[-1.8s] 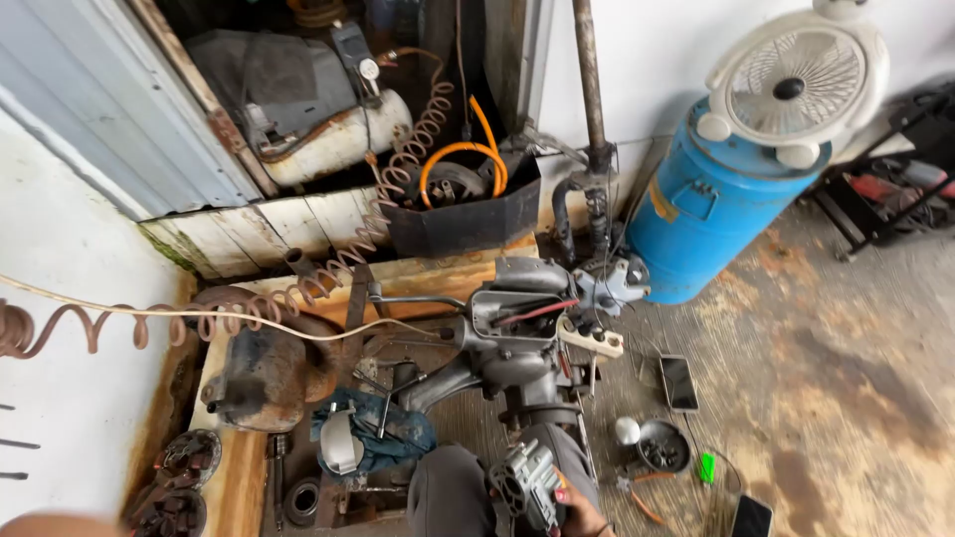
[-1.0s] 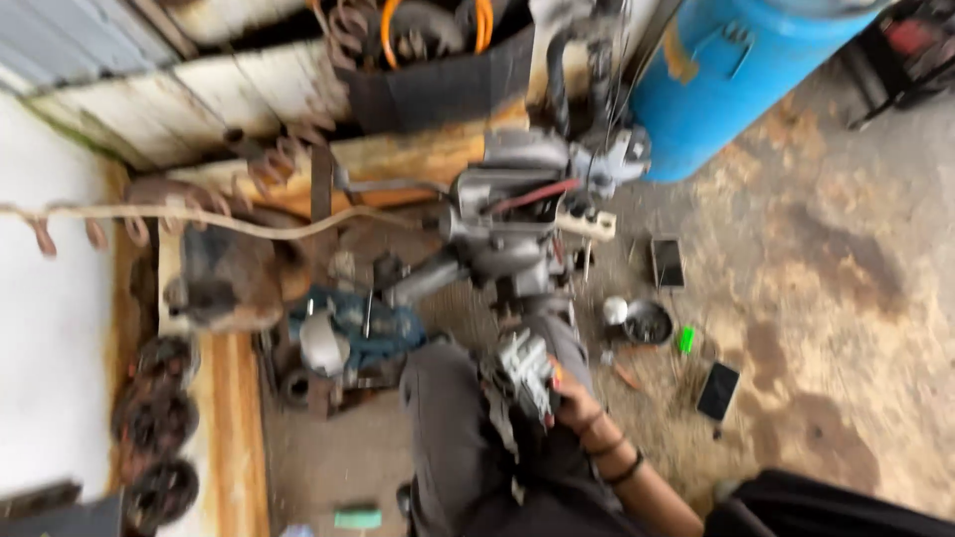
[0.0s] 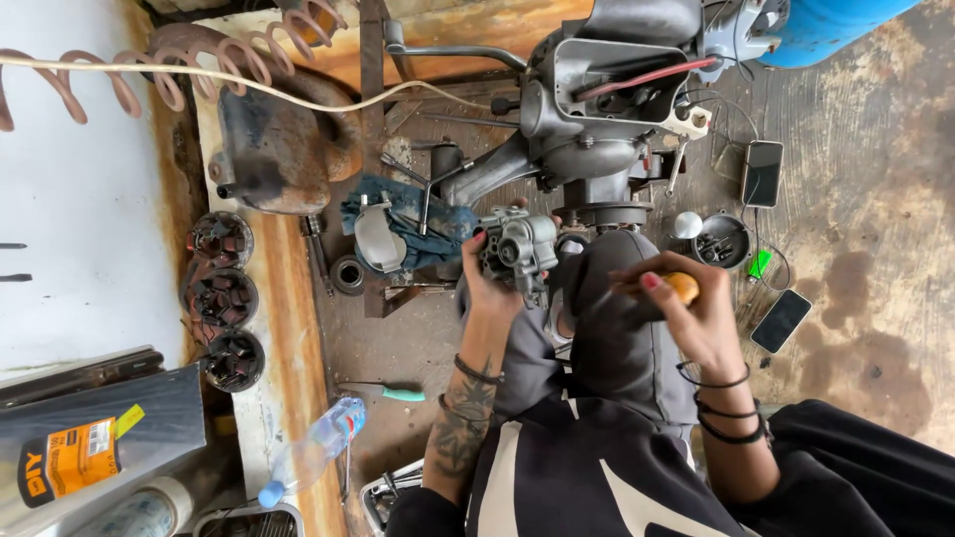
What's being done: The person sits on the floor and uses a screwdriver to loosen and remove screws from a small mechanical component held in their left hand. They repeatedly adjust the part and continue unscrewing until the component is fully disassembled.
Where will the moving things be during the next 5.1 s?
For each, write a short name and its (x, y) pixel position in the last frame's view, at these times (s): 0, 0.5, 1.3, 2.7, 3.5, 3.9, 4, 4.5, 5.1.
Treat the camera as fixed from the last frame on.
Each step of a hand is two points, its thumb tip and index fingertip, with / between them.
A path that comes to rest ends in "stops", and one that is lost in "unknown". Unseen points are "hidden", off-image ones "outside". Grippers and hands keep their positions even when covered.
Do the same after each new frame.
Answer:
grey metal carburetor: (516, 249) (533, 224) (610, 276) (617, 322) stops
black and orange screwdriver: (651, 288) (690, 325) (680, 295) (711, 331) (732, 346) (726, 342) (724, 344) (711, 333) (694, 322)
left hand: (484, 228)/(523, 196) (496, 209)/(515, 203) (617, 310)/(573, 246) (647, 363)/(613, 290) (650, 367)/(616, 292) (649, 368)/(616, 294) stops
right hand: (637, 281)/(617, 276) (753, 304)/(720, 315) (641, 313)/(671, 293) (712, 352)/(728, 319) (744, 362)/(747, 337) (735, 357)/(743, 334) (735, 357)/(739, 335) (719, 353)/(727, 331) (718, 347)/(747, 320)

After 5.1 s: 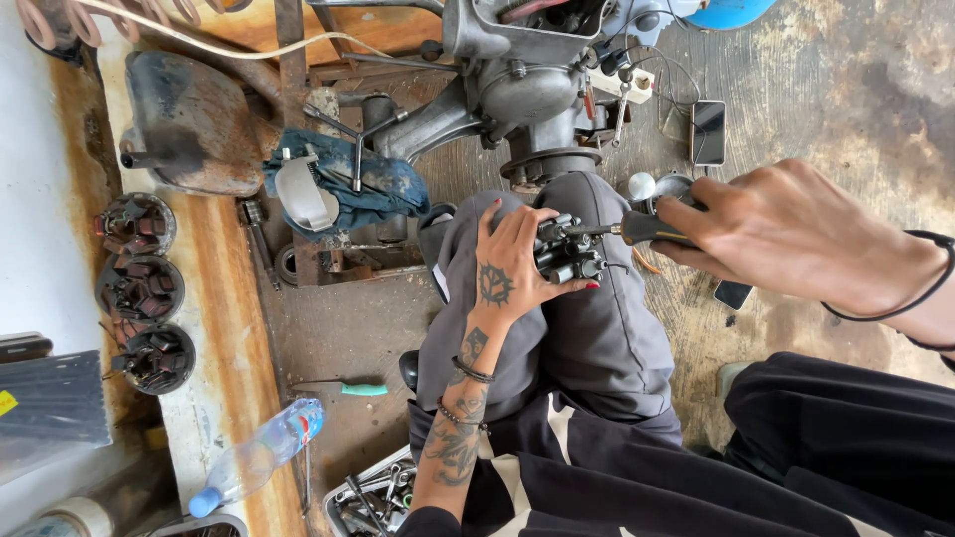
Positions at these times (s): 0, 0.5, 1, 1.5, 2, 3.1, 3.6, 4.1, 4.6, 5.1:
black and orange screwdriver: (639, 228) (633, 225) (643, 220) (654, 221) (650, 218) (643, 234) (640, 224) (655, 218) (655, 199) (666, 201)
right hand: (665, 251)/(692, 216) (656, 255)/(684, 217) (658, 238)/(684, 200) (679, 217)/(689, 217) (667, 220)/(681, 210) (657, 243)/(715, 235) (662, 235)/(696, 210) (673, 203)/(713, 119) (662, 223)/(683, 160) (694, 189)/(713, 127)

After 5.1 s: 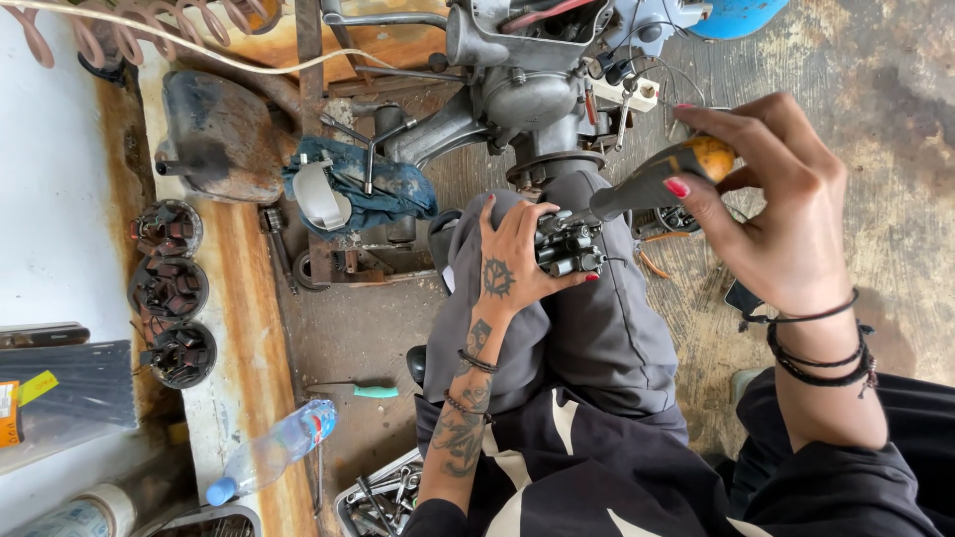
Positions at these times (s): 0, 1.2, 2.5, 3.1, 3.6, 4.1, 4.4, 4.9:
black and orange screwdriver: (649, 183) (641, 214) (643, 204) (642, 197) (641, 196) (637, 193) (628, 205) (628, 202)
left hand: (596, 277)/(555, 214) (563, 229)/(558, 212) stops
right hand: (673, 171)/(690, 114) (705, 188)/(699, 145) (675, 215)/(706, 177) (688, 207)/(707, 172) (690, 200)/(715, 173) (688, 199)/(699, 171) (668, 210)/(690, 184) (685, 204)/(707, 177)

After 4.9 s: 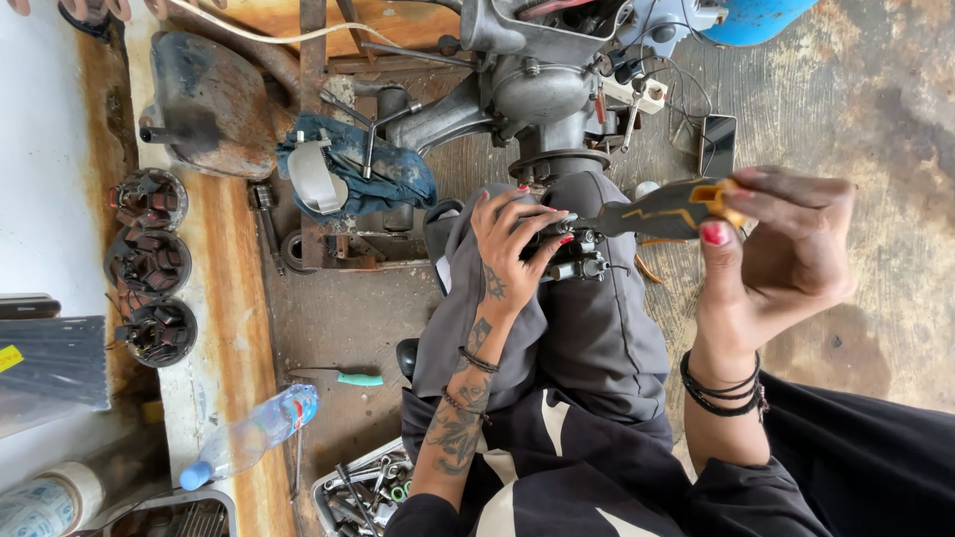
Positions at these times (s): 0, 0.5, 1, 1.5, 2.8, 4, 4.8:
black and orange screwdriver: (657, 212) (661, 209) (660, 213) (665, 214) (678, 195) (679, 211) (679, 213)
right hand: (720, 219)/(743, 192) (726, 224)/(742, 194) (716, 231)/(736, 199) (712, 235)/(744, 208) (761, 203)/(769, 164) (746, 234)/(762, 192) (725, 236)/(761, 190)

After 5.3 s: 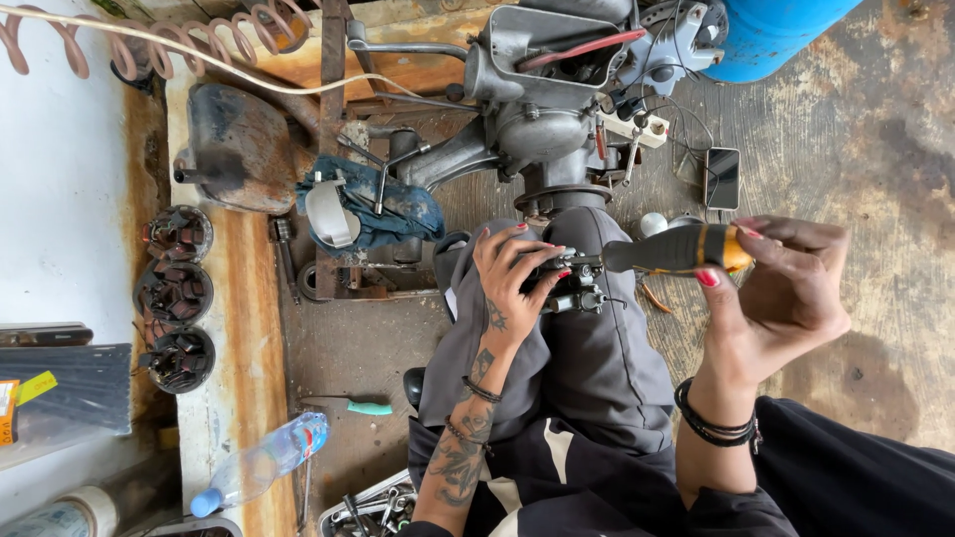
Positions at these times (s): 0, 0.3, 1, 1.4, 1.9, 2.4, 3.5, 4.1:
black and orange screwdriver: (662, 251) (666, 254) (664, 283) (668, 263) (668, 265) (692, 283) (609, 278) (641, 276)
right hand: (706, 265)/(743, 238) (714, 272)/(751, 251) (732, 270)/(740, 236) (802, 238)/(746, 235) (754, 255)/(747, 223) (644, 267)/(654, 264) (580, 276)/(580, 266) (594, 263)/(595, 246)

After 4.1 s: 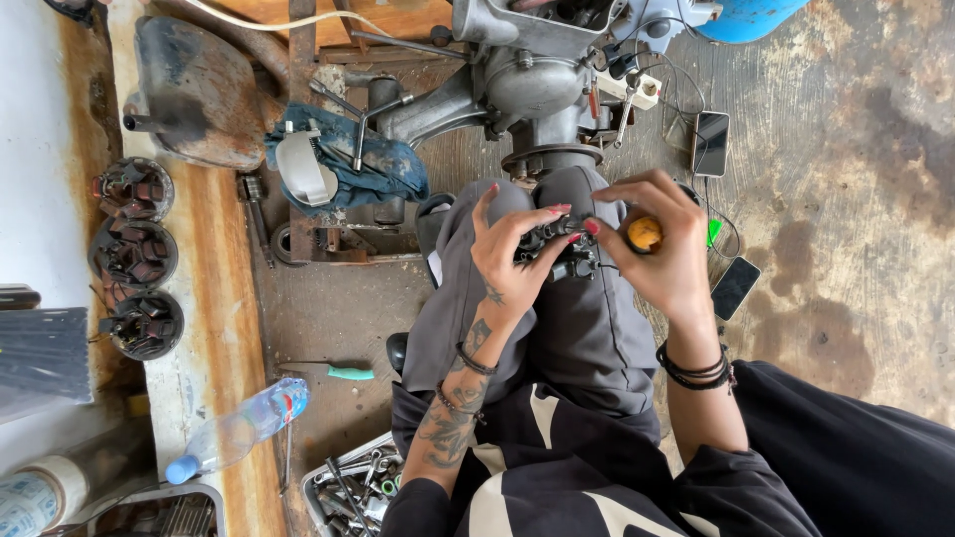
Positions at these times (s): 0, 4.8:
grey metal carburetor: (558, 249) (569, 272)

